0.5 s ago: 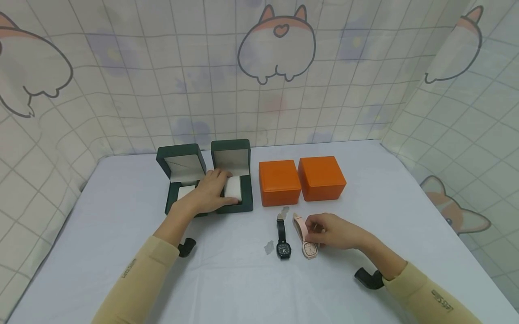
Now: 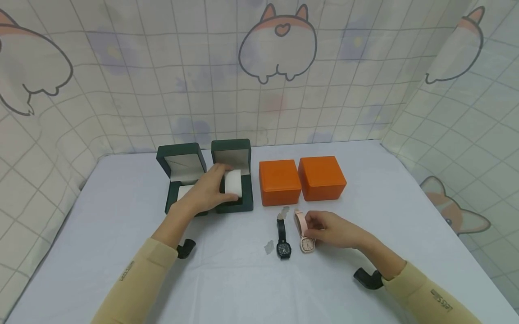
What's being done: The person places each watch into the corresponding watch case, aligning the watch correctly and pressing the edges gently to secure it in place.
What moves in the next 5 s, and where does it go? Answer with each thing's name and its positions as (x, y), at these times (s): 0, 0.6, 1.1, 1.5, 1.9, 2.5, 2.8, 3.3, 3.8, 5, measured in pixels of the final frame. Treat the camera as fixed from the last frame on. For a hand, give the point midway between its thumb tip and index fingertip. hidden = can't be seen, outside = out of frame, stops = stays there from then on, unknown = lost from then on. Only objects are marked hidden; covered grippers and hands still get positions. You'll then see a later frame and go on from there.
pink wristwatch: (306, 239) (304, 237) (305, 228) (305, 225) (300, 217) (292, 210) (289, 210) (284, 211) (280, 212) (279, 208)
white watch cushion: (233, 184) (234, 182) (236, 181) (236, 187) (242, 192) (253, 202) (256, 205) (260, 207) stops
left hand: (236, 182) (238, 181) (237, 178) (237, 183) (241, 189) (251, 198) (255, 200) (259, 202) (262, 201) (262, 196)
right hand: (301, 230) (300, 230) (300, 223) (300, 220) (296, 213) (288, 205) (285, 205) (278, 205) (276, 205) (275, 209)

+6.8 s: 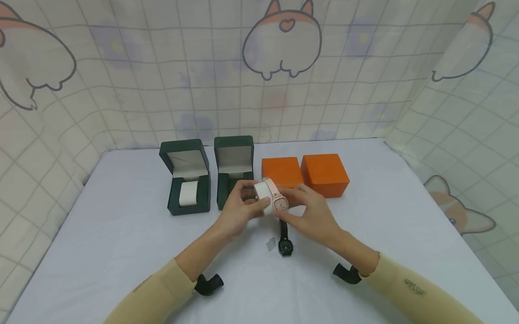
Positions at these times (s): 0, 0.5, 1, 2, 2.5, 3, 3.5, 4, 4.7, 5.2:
pink wristwatch: (280, 202) (282, 209) (283, 210) (278, 213) (277, 210) (276, 208) (276, 208) (274, 208) (273, 207) (272, 204)
left hand: (263, 190) (267, 193) (267, 196) (267, 199) (264, 198) (263, 195) (263, 195) (264, 196) stops

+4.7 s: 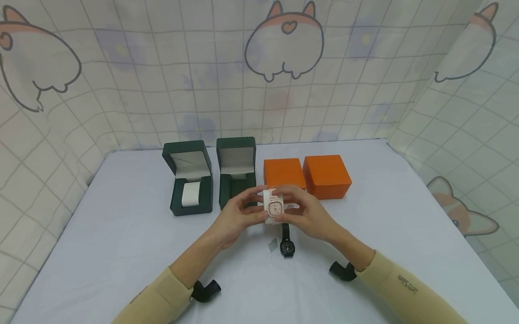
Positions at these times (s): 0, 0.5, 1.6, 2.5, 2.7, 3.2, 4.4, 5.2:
pink wristwatch: (275, 208) (274, 205) (264, 199) (250, 191) (245, 189) (237, 183) stops
white watch cushion: (272, 206) (272, 207) (264, 202) (250, 196) (246, 193) (238, 187) stops
left hand: (266, 199) (266, 201) (258, 201) (248, 194) (243, 190) (235, 184) stops
right hand: (273, 205) (273, 202) (266, 201) (259, 193) (260, 189) (260, 183) (256, 161) (257, 141)

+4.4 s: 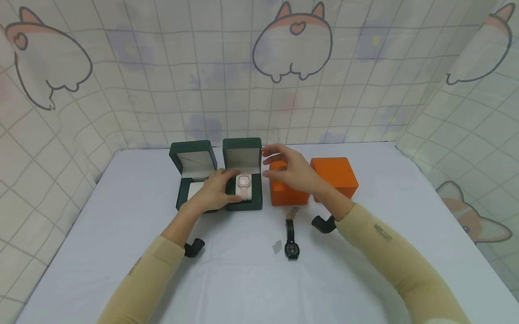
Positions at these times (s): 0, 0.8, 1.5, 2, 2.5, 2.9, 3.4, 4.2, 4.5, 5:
left hand: (242, 184) (239, 181) (236, 154) (239, 142) (237, 140) (239, 145) (240, 153) (240, 162) (241, 166) (240, 169)
right hand: (262, 162) (263, 142) (256, 138) (252, 141) (250, 144) (250, 147) (249, 154) (246, 161) (246, 165) (246, 168)

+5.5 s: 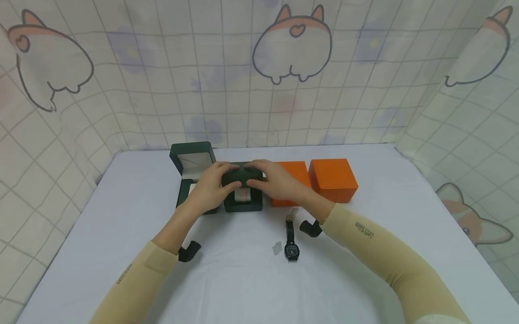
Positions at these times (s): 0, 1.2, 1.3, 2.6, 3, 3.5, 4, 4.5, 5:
left hand: (240, 175) (240, 190) (240, 191) (227, 189) (213, 189) (205, 188) stops
right hand: (245, 174) (247, 188) (248, 188) (289, 208) (293, 215) (290, 222) (289, 226) (291, 230) (291, 236)

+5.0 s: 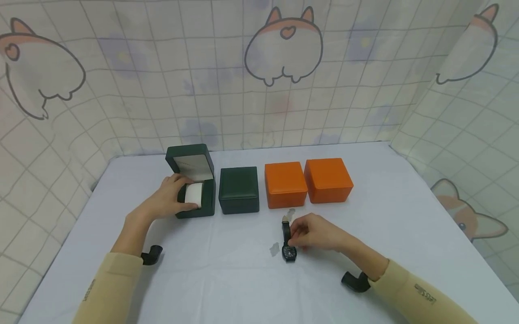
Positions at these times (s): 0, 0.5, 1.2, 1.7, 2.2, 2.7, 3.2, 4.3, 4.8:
black wristwatch: (289, 248) (288, 250) (288, 250) (286, 246) (283, 242) (284, 230) (284, 223) (279, 216) (275, 215)
white watch cushion: (193, 194) (192, 192) (192, 187) (193, 185) (195, 185) (200, 189) (211, 195) (243, 212) (252, 214)
left hand: (198, 192) (197, 189) (194, 186) (195, 184) (197, 183) (200, 185) (212, 191) (244, 207) (252, 208)
right hand: (287, 237) (288, 240) (286, 237) (284, 237) (282, 235) (284, 222) (284, 215) (280, 207) (276, 205)

